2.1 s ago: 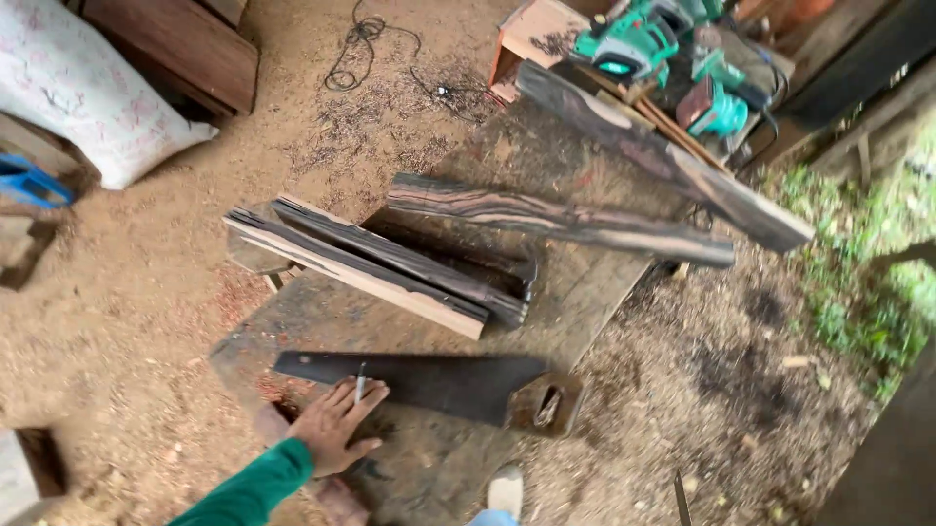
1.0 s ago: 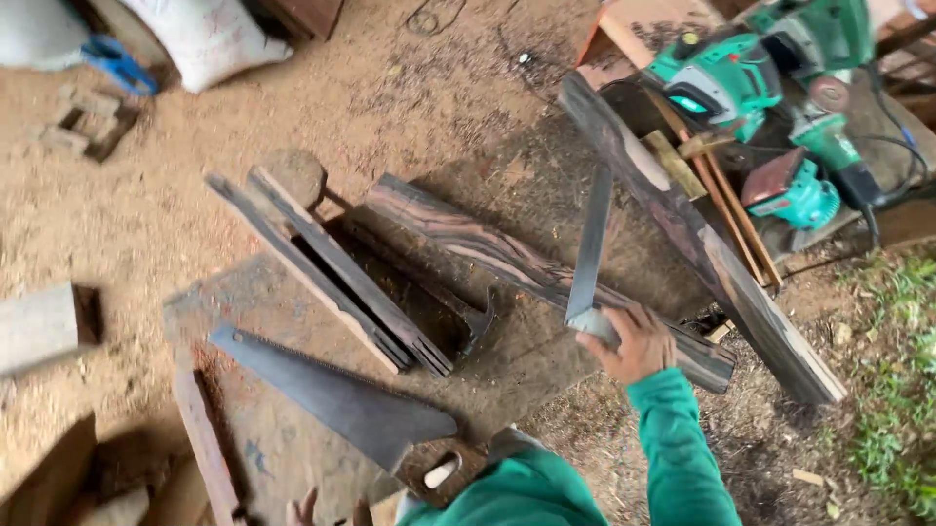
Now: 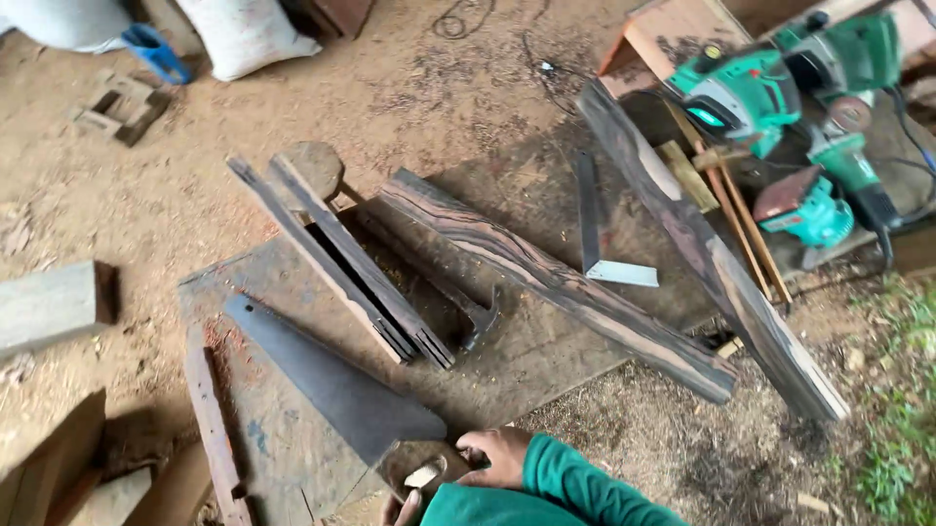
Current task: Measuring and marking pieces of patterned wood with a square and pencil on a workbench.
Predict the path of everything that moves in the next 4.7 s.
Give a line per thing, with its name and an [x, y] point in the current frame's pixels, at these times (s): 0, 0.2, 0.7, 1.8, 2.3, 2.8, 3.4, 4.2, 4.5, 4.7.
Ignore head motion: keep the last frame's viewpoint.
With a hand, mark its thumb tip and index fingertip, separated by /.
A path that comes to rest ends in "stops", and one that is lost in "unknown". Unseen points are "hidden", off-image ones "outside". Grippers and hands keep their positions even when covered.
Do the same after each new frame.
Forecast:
hand saw with wooden handle: [348, 402] [319, 398] [333, 276] [647, 213] [636, 200] stops
white marking pen: hidden hidden hidden hidden [289, 493] outside outside [249, 514] [231, 520] [217, 524]
pale plank with a black streak: [319, 260] [319, 260] [319, 260] [319, 260] [319, 260] [312, 296] [389, 372] [390, 401] [386, 400] [420, 392]
dark grained plank with slotted ends: [361, 263] [361, 263] [361, 263] [361, 263] [343, 261] [349, 276] [426, 349] [438, 360] stops
right hand: [463, 484]/[463, 445] [434, 497]/[445, 463] [501, 402]/[506, 377] [669, 293]/[690, 284] [386, 403]/[398, 335] [394, 381]/[410, 318] [507, 414]/[496, 351] [452, 460]/[454, 409] [470, 456]/[453, 397] [491, 439]/[503, 398]

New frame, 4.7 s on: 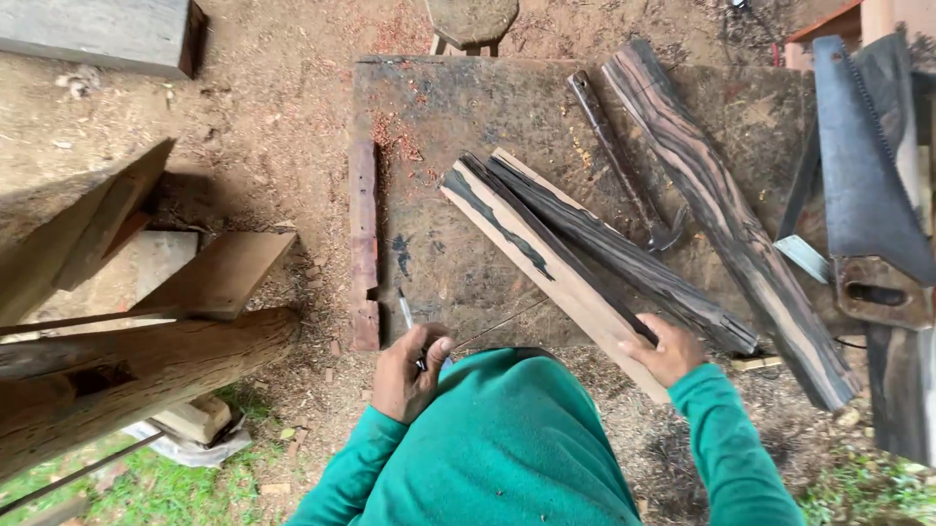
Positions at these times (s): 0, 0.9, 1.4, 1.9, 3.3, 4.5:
metal try square: [794, 212] [794, 212] [793, 214] [830, 198] [416, 334] [489, 318]
white marking pen: [408, 314] [435, 303] [505, 300] hidden hidden hidden
pale plank with a black streak: [556, 278] [548, 285] [585, 291] stops
dark grained plank with slotted ends: [622, 254] [622, 254] [622, 254] [622, 254] [741, 127] [745, 136]
left hand: [450, 340]/[445, 334] [473, 335]/[465, 321] [531, 327]/[523, 295] [522, 338]/[513, 332] [452, 359]/[472, 360] [486, 399]/[457, 359]
right hand: [620, 348]/[638, 317] [612, 367]/[632, 310] [791, 272]/[814, 242] [803, 247]/[829, 226] [745, 168]/[775, 151] [549, 319]/[534, 306]

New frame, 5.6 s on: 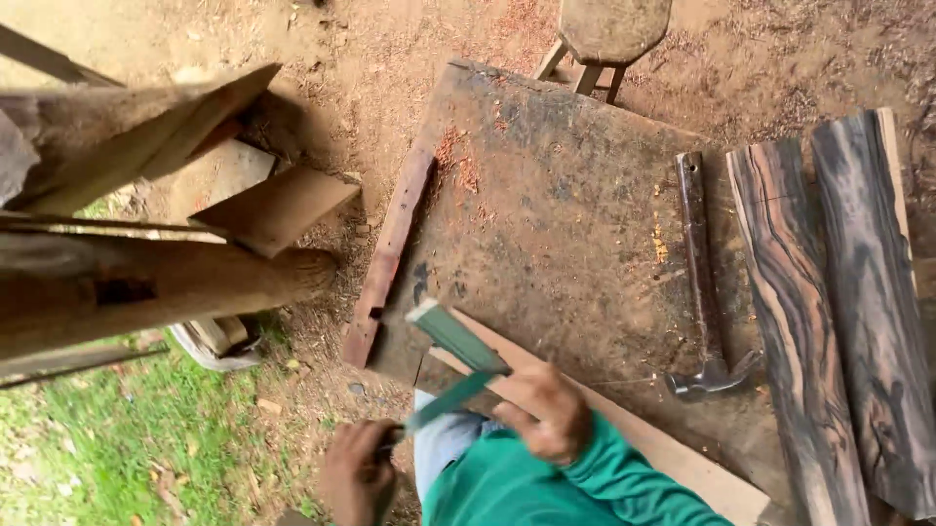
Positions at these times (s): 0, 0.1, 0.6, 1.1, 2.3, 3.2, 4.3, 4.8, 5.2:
metal try square: [461, 393] [490, 395] [486, 363] [475, 353] stops
white marking pen: hidden [414, 431] [418, 385] hidden hidden [404, 352] [450, 333] [399, 348] [447, 335]
left hand: [393, 436]/[396, 425] [419, 421]/[419, 414] [420, 389]/[423, 370] [435, 385]/[421, 354] [422, 373]/[412, 339] [374, 357]/[400, 351] [464, 330]/[462, 329] [411, 344]/[407, 341] [459, 333]/[458, 328]
right hand: [497, 409]/[502, 387] [526, 375]/[538, 344] [529, 342]/[535, 323] [515, 332]/[521, 320] [514, 337]/[522, 329] [511, 339]/[518, 335] stops

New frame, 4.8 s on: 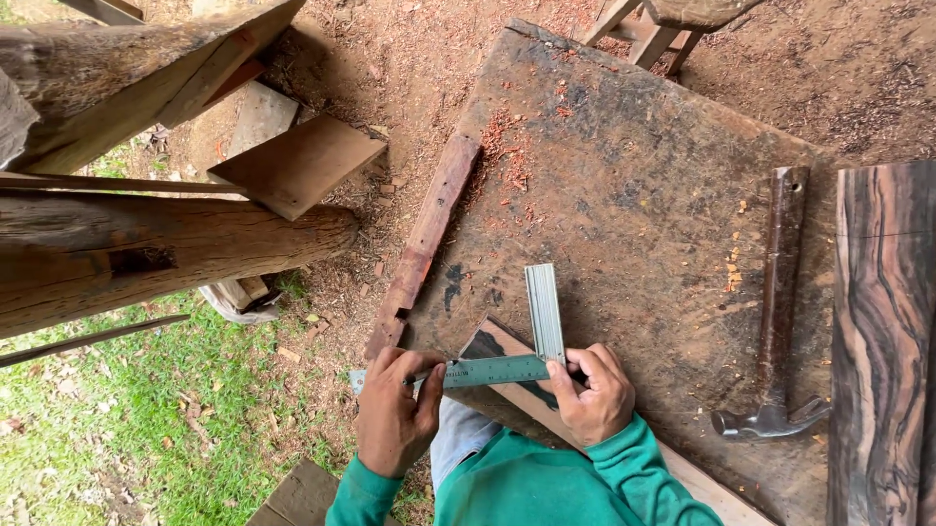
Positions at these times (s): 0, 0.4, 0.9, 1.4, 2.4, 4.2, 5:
metal try square: [494, 371] [501, 370] [497, 370] [500, 370] [566, 429] [386, 375] outside
white marking pen: [430, 371] [484, 363] [419, 386] [486, 362] [462, 403] [351, 446] [529, 472]
pale plank with a black streak: [636, 446] [636, 446] [636, 446] [636, 446] [636, 446] hidden [569, 430]
left hand: [443, 368]/[439, 365] [498, 362]/[496, 356] [441, 374]/[438, 366] [501, 361]/[499, 358] [508, 467]/[478, 421] [407, 442]/[381, 437] outside/[597, 510]
right hand: [553, 363]/[562, 360] [550, 363]/[561, 360] [552, 363]/[561, 361] [550, 362]/[561, 360] [628, 412]/[616, 405] unknown

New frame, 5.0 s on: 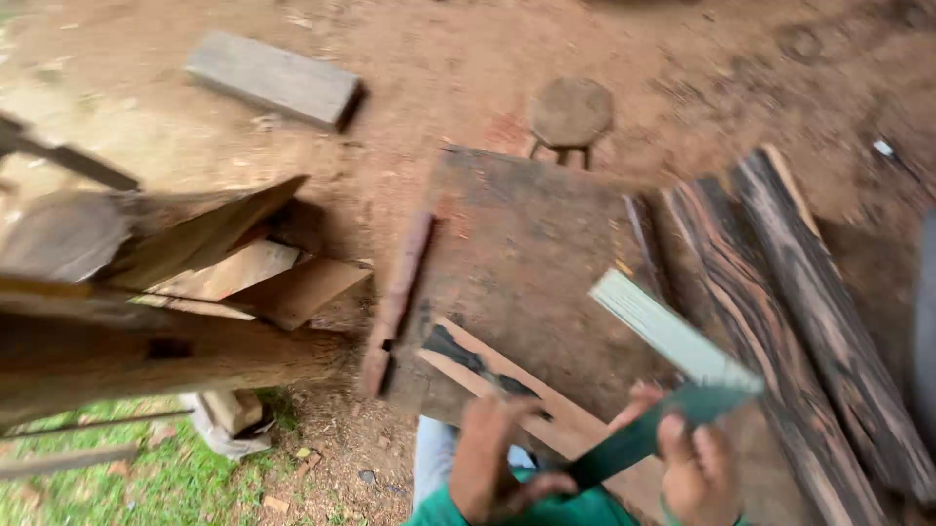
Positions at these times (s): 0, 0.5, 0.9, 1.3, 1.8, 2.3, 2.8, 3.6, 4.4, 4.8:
metal try square: [680, 412] [671, 480] outside [707, 514] outside outside outside outside stops
white marking pen: [498, 436] [618, 405] [736, 464] [744, 400] [689, 415] [691, 435] stops
left hand: [558, 472]/[537, 409] [614, 490]/[649, 436] [690, 507]/[725, 504] [731, 450]/[722, 435] [673, 468]/[682, 438] [673, 489]/[690, 463] stops
right hand: [670, 417]/[644, 392] [669, 517]/[656, 514] outside outside/[630, 517] [639, 525]/[627, 513] [663, 524]/[657, 513] [622, 512]/[604, 505] [659, 521]/[653, 508] [667, 523]/[660, 511] [671, 525]/[664, 512]

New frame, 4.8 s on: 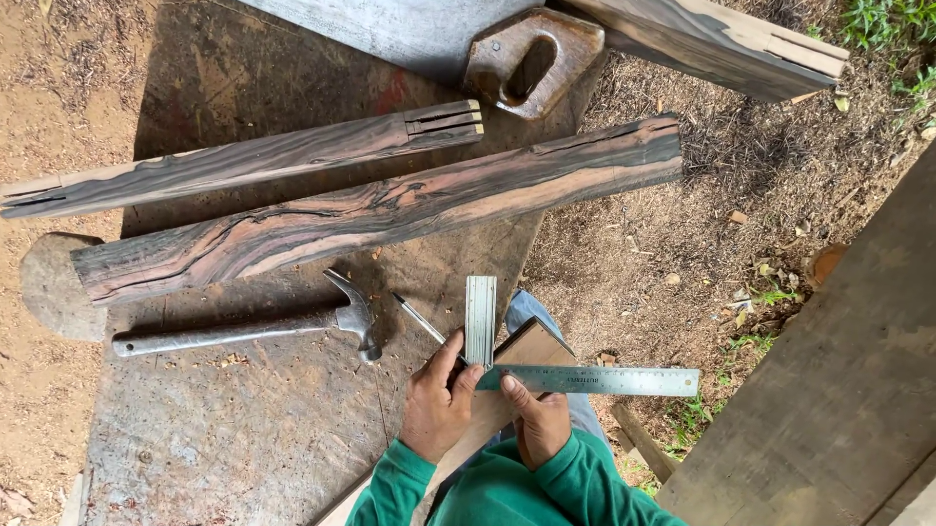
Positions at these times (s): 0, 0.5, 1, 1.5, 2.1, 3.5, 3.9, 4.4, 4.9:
metal try square: [541, 380] [540, 379] [541, 378] [540, 379] [538, 378] [564, 378] [555, 375] [557, 377] [548, 373]
white marking pen: [424, 323] [424, 322] [423, 323] [423, 324] [420, 323] [556, 388] [510, 394] [553, 389] [554, 394]
left hand: [478, 367]/[460, 333] [478, 368]/[460, 332] [477, 368]/[459, 331] [477, 367]/[458, 332] [475, 366]/[460, 329] [565, 396]/[560, 379] [528, 396]/[517, 389] [558, 391]/[557, 380] [556, 403]/[553, 391]
right hand: [510, 380]/[508, 359] [510, 380]/[507, 360] [513, 376]/[509, 360] [511, 378]/[508, 362] [513, 377]/[512, 357] [512, 385]/[506, 377] [507, 375]/[503, 377] [505, 382]/[505, 387] [497, 373]/[504, 385]

